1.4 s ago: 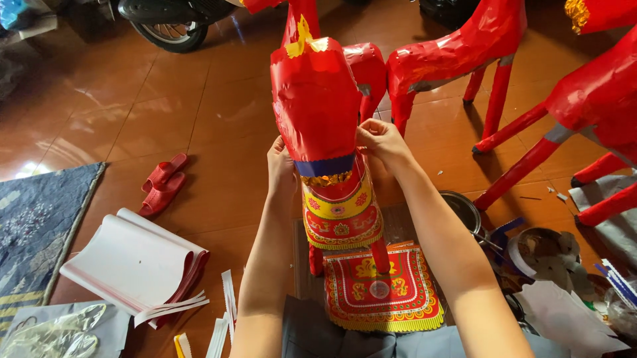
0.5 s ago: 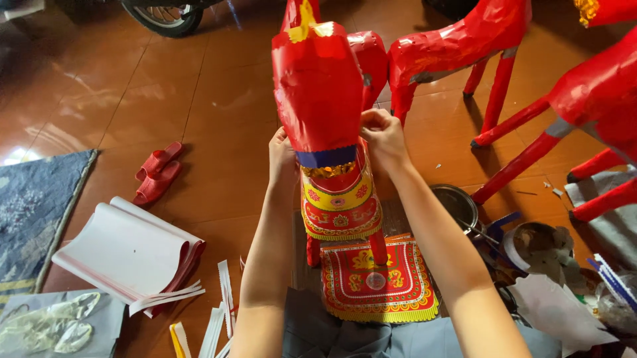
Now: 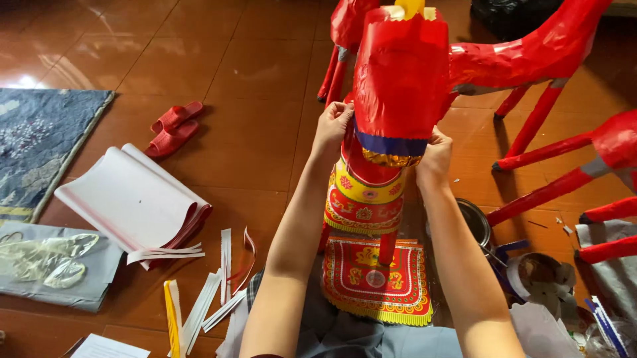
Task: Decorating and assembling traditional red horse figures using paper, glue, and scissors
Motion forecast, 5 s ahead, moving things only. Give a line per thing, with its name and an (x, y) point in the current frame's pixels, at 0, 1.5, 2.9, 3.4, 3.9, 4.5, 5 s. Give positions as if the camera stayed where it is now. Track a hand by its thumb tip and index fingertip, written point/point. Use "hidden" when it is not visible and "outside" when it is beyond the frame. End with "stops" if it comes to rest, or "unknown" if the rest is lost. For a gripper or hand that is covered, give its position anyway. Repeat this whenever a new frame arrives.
left hand: (353, 103)/(352, 108) (341, 127)/(353, 112) (388, 156)/(395, 147) (389, 156)/(395, 144) (375, 163)/(380, 155) (374, 163)/(377, 161) (376, 161)/(377, 165)
right hand: (406, 132)/(406, 132) (419, 140)/(403, 118) (411, 144)/(421, 145) (419, 144)/(423, 148) (390, 198)/(391, 168) (394, 180)/(393, 180) (383, 168)/(393, 169)

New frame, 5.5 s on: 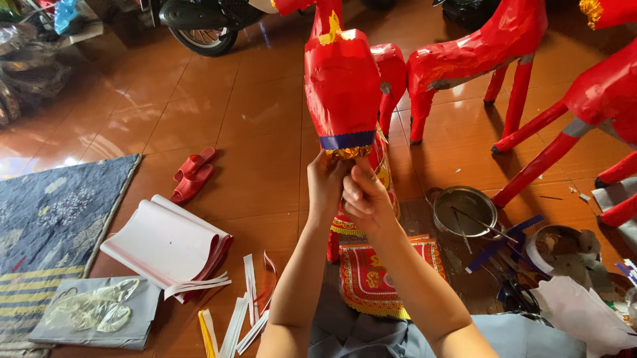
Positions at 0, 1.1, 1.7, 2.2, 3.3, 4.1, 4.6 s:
white fringed paper strip: (253, 332) (253, 332) (253, 332) (253, 332) (253, 332) (243, 329) (252, 252)
left hand: (347, 159)/(347, 161) (352, 159)/(355, 151) (355, 170)/(357, 170) (318, 140)/(328, 127) (236, 281)/(234, 279) (282, 309)/(275, 304) (266, 275)/(266, 267)
right hand: (355, 171)/(356, 162) (364, 170)/(361, 176) (391, 162)/(385, 175) (386, 133)/(366, 122) (428, 253)/(429, 251) (406, 269)/(409, 272) (361, 270)/(359, 267)

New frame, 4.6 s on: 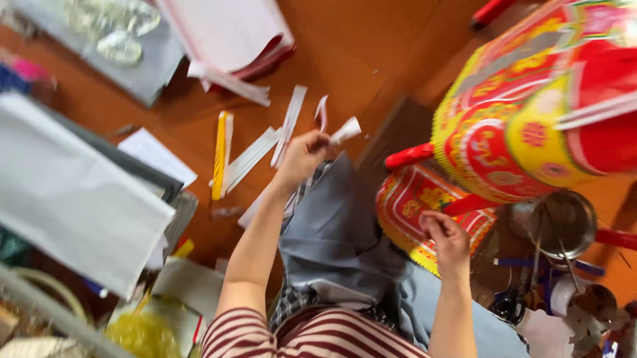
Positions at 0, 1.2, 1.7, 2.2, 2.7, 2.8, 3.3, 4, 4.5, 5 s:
white fringed paper strip: (342, 133) (504, 269) (521, 245) (501, 246) (551, 208) (549, 209) (541, 218) (624, 272) (530, 253) (632, 281)
white fringed paper strip: hidden hidden hidden hidden (430, 225) (426, 235) (435, 221) (450, 237) (444, 237) (469, 173)
left hand: (329, 153)/(334, 147) (504, 228)/(503, 227) (521, 236)/(523, 229) (511, 225)/(508, 223) (468, 220)/(469, 219) (463, 221)/(465, 213) (479, 223)/(476, 221) (534, 242)/(545, 228) (533, 251)/(546, 235) (541, 167)/(561, 143)
right hand: (427, 220)/(427, 215) (497, 237)/(504, 234) (504, 237)/(533, 221) (497, 236)/(504, 232) (549, 207)/(550, 201) (544, 207)/(542, 197) (546, 200)/(547, 194) (579, 267)/(577, 264) (574, 259)/(574, 254) outside

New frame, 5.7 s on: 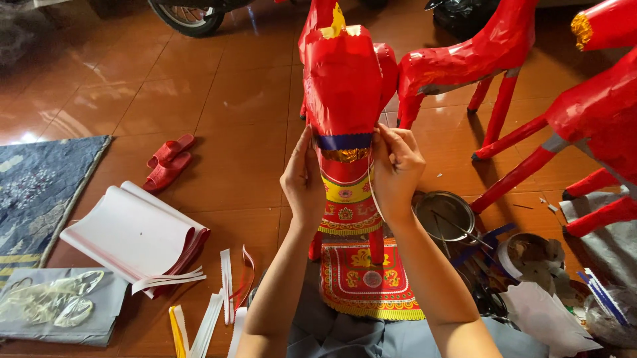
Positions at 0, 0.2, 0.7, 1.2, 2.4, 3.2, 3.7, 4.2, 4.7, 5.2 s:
left hand: (309, 150)/(307, 129) (311, 154)/(309, 129) (315, 160)/(310, 134) (310, 158)/(306, 130) (291, 176)/(278, 156) (334, 289)/(341, 286) (323, 285)/(332, 280) (375, 301)/(374, 303) (413, 282)/(412, 278) (403, 285)/(402, 282)
right hand: (376, 134)/(377, 123) (379, 137)/(375, 123) (373, 133)/(378, 119) (381, 148)/(369, 134) (404, 186)/(400, 185) (583, 325)/(578, 315) (577, 321)/(575, 322) (562, 288)/(555, 285) (420, 286)/(419, 281) (446, 292)/(453, 292)

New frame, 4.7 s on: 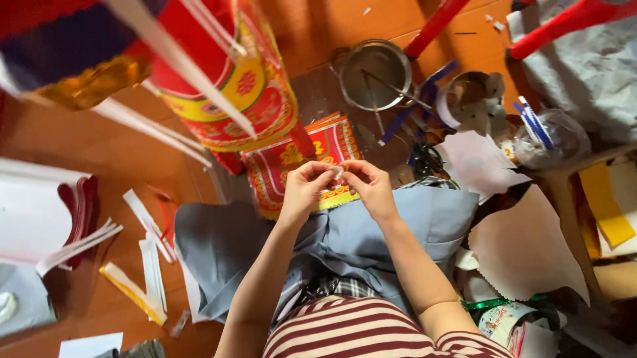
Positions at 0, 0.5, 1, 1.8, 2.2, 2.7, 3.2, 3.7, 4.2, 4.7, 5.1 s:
small round paper ornament: (337, 176) (331, 178) (332, 179) (349, 83) (343, 88) (298, 132) (279, 154) (274, 144) (264, 105) outside hidden
small round paper ornament: hidden hidden hidden (302, 179) (300, 177) (289, 140) (277, 149) (274, 145) (136, 150) outside hidden
left hand: (335, 172)/(334, 167) (325, 177)/(326, 172) (326, 177)/(326, 172) (300, 180)/(299, 174) (299, 179)/(300, 175) (289, 145)/(286, 135) (280, 147)/(280, 138) (279, 148)/(278, 137) (145, 158)/(135, 148) outside (3, 88)/outside
right hand: (344, 174)/(342, 168) (378, 157)/(385, 154) (341, 179)/(335, 172) (353, 86)/(348, 81) (348, 86)/(342, 85) (308, 134)/(297, 131) (291, 160)/(279, 160) (288, 158)/(271, 154) (276, 100)/(265, 106) outside outside

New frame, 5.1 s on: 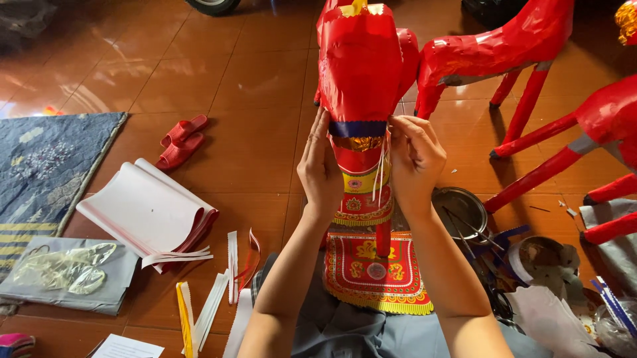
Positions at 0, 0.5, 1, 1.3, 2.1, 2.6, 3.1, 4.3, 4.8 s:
left hand: (323, 140)/(325, 112) (329, 149)/(328, 114) (299, 167)/(289, 151) (334, 244)/(334, 243) (379, 274)/(384, 273) (382, 273)/(385, 275) (380, 276)/(383, 276) (382, 283)/(386, 284) (379, 283)/(384, 283)
right hand: (394, 124)/(390, 118) (391, 123)/(393, 114) (410, 206)/(407, 200) (460, 266)/(462, 267) (577, 329)/(591, 312) (534, 279)/(529, 272) (591, 343)/(605, 339) outside outside

